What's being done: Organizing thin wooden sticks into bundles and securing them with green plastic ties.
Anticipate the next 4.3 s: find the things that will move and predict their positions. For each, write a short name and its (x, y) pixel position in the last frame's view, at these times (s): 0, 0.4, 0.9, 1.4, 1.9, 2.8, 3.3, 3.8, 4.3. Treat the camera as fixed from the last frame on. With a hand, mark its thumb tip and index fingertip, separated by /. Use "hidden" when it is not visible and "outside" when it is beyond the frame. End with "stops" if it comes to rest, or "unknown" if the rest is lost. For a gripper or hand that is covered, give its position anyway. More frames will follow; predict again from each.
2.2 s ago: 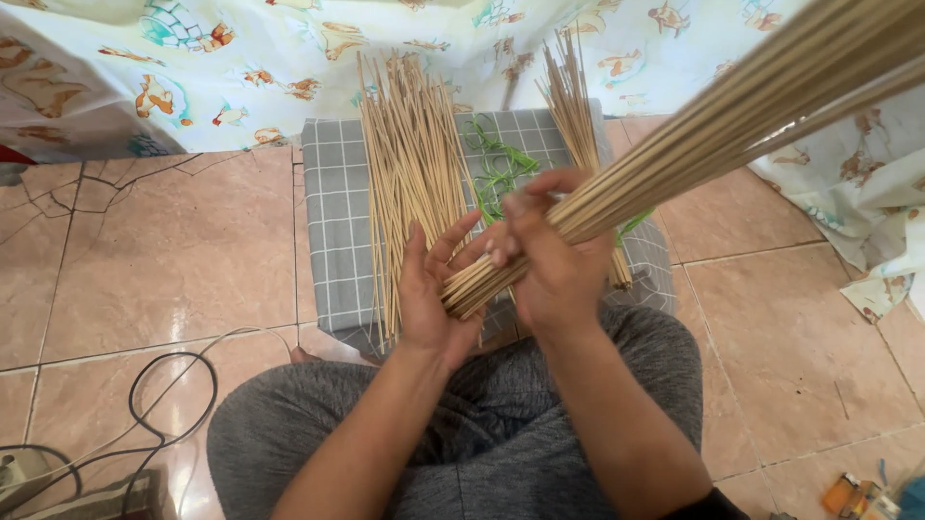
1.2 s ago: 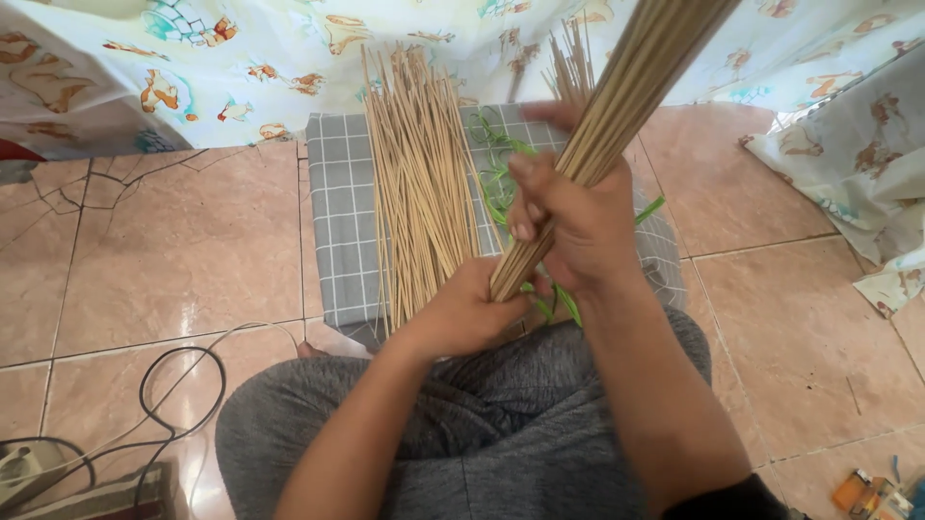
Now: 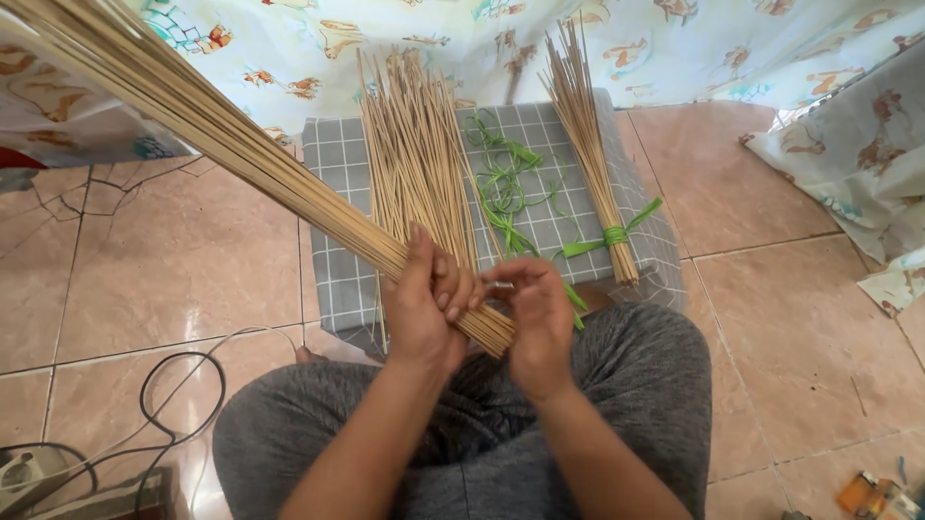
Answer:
bundle of thin wooden sticks: (275, 173) (310, 180) (335, 187) (255, 333) (217, 343) (293, 359) (292, 361) (233, 308) (246, 352)
green plastic tie: (517, 238) (517, 238) (517, 238) (517, 238) (546, 277) (569, 247) (473, 263) (430, 214) (475, 264)
left hand: (406, 229)/(441, 271) (485, 269)/(525, 288) (476, 300)/(292, 246) (408, 345)/(410, 345) (391, 311)/(396, 312) (520, 336)/(464, 291) (561, 343)/(517, 221) (413, 242)/(418, 238) (440, 283)/(435, 310)
right hand: (533, 286)/(503, 268) (475, 354)/(472, 325) (490, 329)/(502, 324) (494, 351)/(500, 301) (562, 269)/(542, 263) (591, 214)/(598, 211) (504, 291)/(511, 284) (523, 308)/(510, 301) (495, 268)/(479, 268)

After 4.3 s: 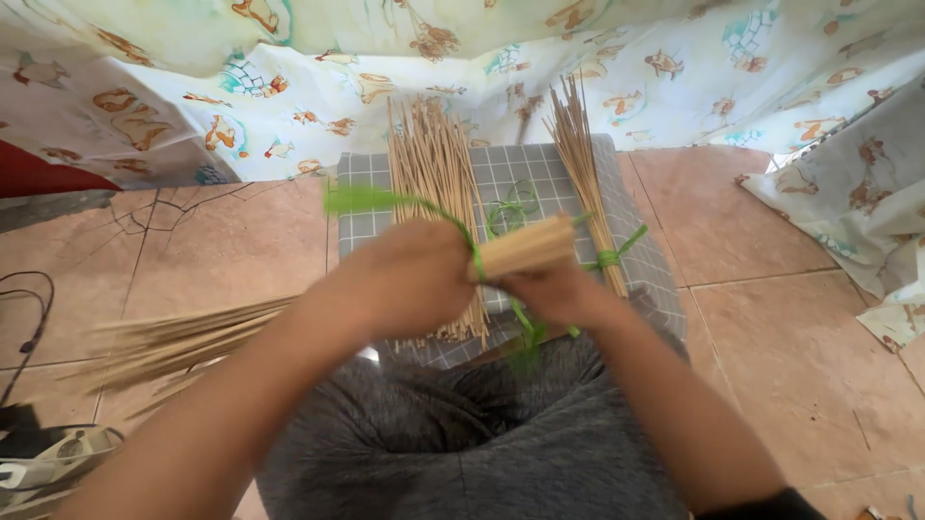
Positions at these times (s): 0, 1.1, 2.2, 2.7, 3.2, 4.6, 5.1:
bundle of thin wooden sticks: (289, 315) (257, 322) (346, 368) (288, 326) (329, 354) (294, 345) (285, 343)
green plastic tie: (477, 263) (473, 286) (521, 354) (469, 291) (526, 358) (515, 357) (470, 304)
left hand: (444, 270)/(441, 296) (438, 275)/(421, 282) (495, 354)/(476, 351) (427, 279)/(416, 291) (494, 332)/(467, 335) (476, 337)/(452, 345) (442, 293)/(426, 268)
right hand: (494, 267)/(482, 268) (537, 340)/(517, 325) (512, 300)/(522, 293) (547, 409)/(544, 398) (537, 197)/(516, 189) (566, 320)/(550, 314) (507, 393)/(502, 379)

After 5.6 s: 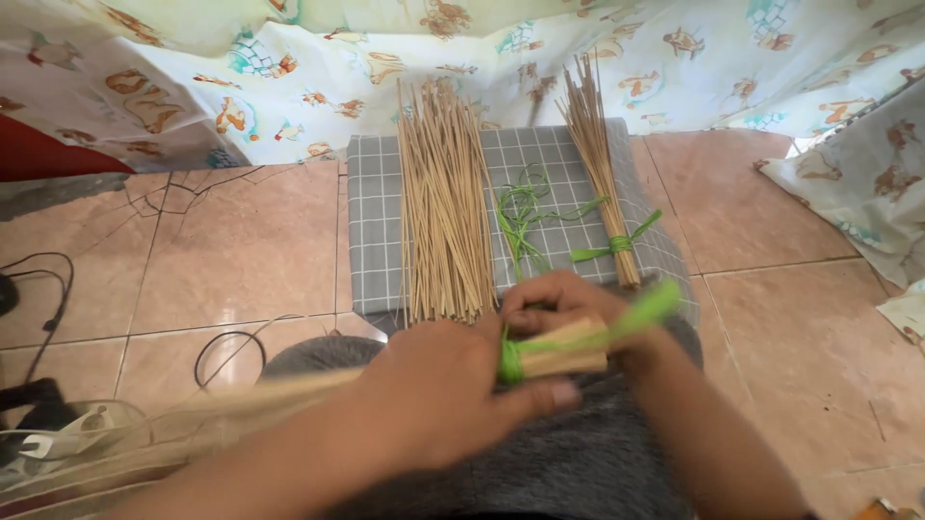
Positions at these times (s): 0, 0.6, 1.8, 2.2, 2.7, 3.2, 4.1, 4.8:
bundle of thin wooden sticks: (318, 397) (461, 408) (439, 350) (444, 356) (447, 355) (446, 350) (434, 362) (441, 354)
green plastic tie: (512, 360) (518, 319) (469, 235) (486, 235) (494, 243) (491, 235) (484, 259) (475, 241)
left hand: (561, 384)/(481, 359) (511, 275)/(530, 272) (467, 231)/(462, 227) (472, 234)/(484, 223) (489, 248)/(484, 241) (495, 242)/(492, 232) (473, 244)/(477, 243) (471, 247)/(475, 263)
right hand: (518, 337)/(518, 345) (531, 330)/(542, 339) (486, 242)/(483, 232) (492, 243)/(489, 233) (491, 253)/(514, 226) (488, 245)/(511, 208) (492, 233)/(489, 214) (479, 248)/(479, 243)

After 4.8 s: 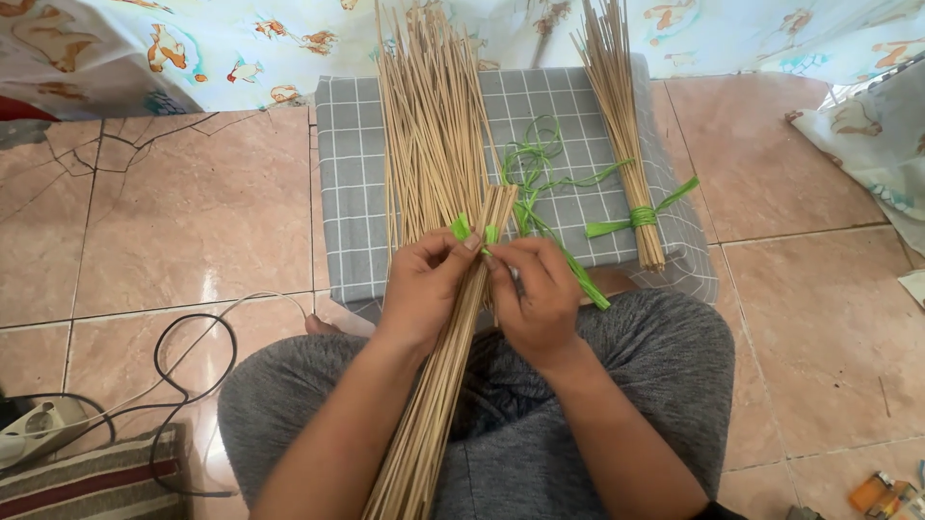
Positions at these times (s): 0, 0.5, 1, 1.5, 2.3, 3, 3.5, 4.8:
bundle of thin wooden sticks: (441, 376) (437, 372) (438, 367) (565, 308) (636, 175) (629, 181) (590, 131) (585, 127)
green plastic tie: (481, 238) (470, 250) (465, 253) (720, 205) (636, 312) (631, 290) hidden hidden
bunch of green plastic ties: (529, 181) (529, 181) (529, 181) (529, 181) (536, 167) (458, 185) (463, 205) (583, 162)
left hand: (475, 243)/(479, 261) (447, 222)/(453, 238) (448, 227)/(448, 244) (415, 213)/(429, 208) (517, 214)/(545, 192) (424, 189)/(441, 146) (441, 234)/(455, 189) (435, 195)/(395, 177)
right hand: (487, 250)/(487, 245) (503, 270)/(515, 296) (487, 284)/(460, 277) (682, 233)/(670, 211) (645, 257)/(637, 241) (625, 248)/(642, 218) (590, 206)/(602, 167) (614, 174)/(635, 129)

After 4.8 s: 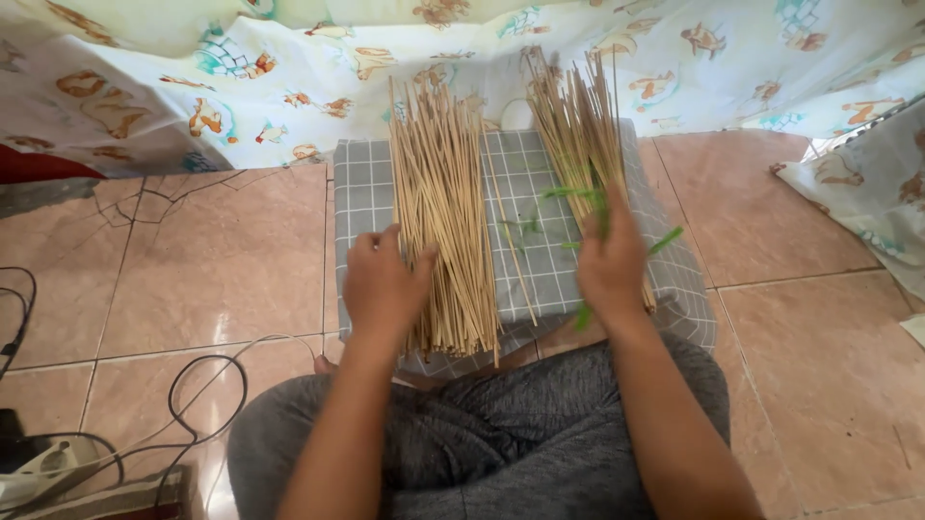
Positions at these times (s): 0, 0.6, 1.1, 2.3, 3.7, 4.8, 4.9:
bunch of green plastic ties: (567, 214) (522, 203) stops
bundle of thin wooden sticks: hidden hidden hidden (412, 205) (402, 198) (399, 240) (395, 242)
left hand: (431, 248)/(395, 232) (428, 244)/(382, 234) (436, 241)/(394, 237) (422, 249)/(396, 230) (411, 241)/(380, 206) (429, 257)/(423, 265) (429, 263)/(421, 270)
right hand: (596, 224)/(612, 183) (535, 262)/(543, 228) (528, 266)/(536, 233) (518, 277)/(529, 241) stops

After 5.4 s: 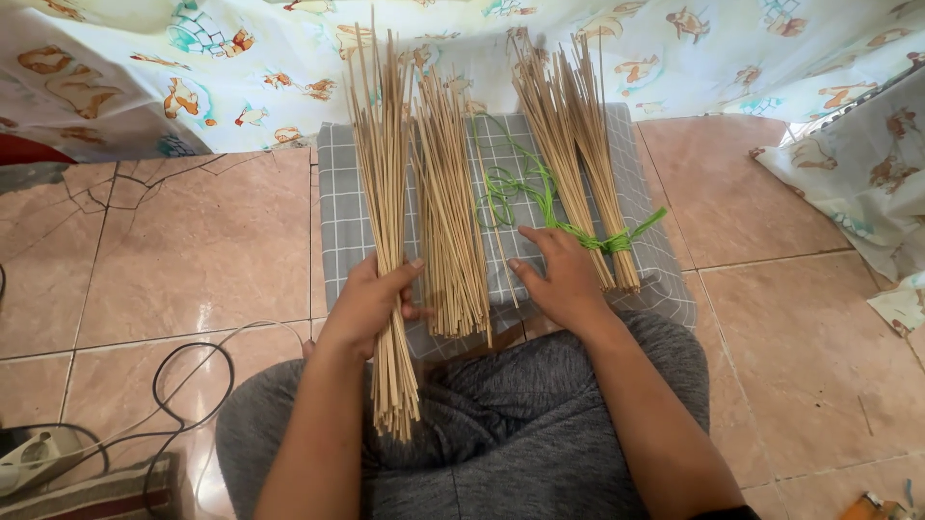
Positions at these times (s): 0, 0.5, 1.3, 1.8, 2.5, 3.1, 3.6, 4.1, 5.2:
bundle of thin wooden sticks: (387, 243) (362, 239) (315, 131) (319, 147) (329, 149) (321, 147) (334, 140) stops
left hand: (419, 261)/(409, 269) (399, 249)/(387, 239) (364, 153)/(340, 177) (367, 178)/(338, 178) (381, 171)/(349, 193) (360, 169)/(347, 196) (395, 179)/(346, 175) (383, 182)/(350, 196) (369, 178)/(353, 196)
right hand: (514, 264)/(520, 232) (511, 268)/(516, 236) (507, 271)/(511, 240) (505, 277)/(509, 242) (505, 283)/(503, 247) stops

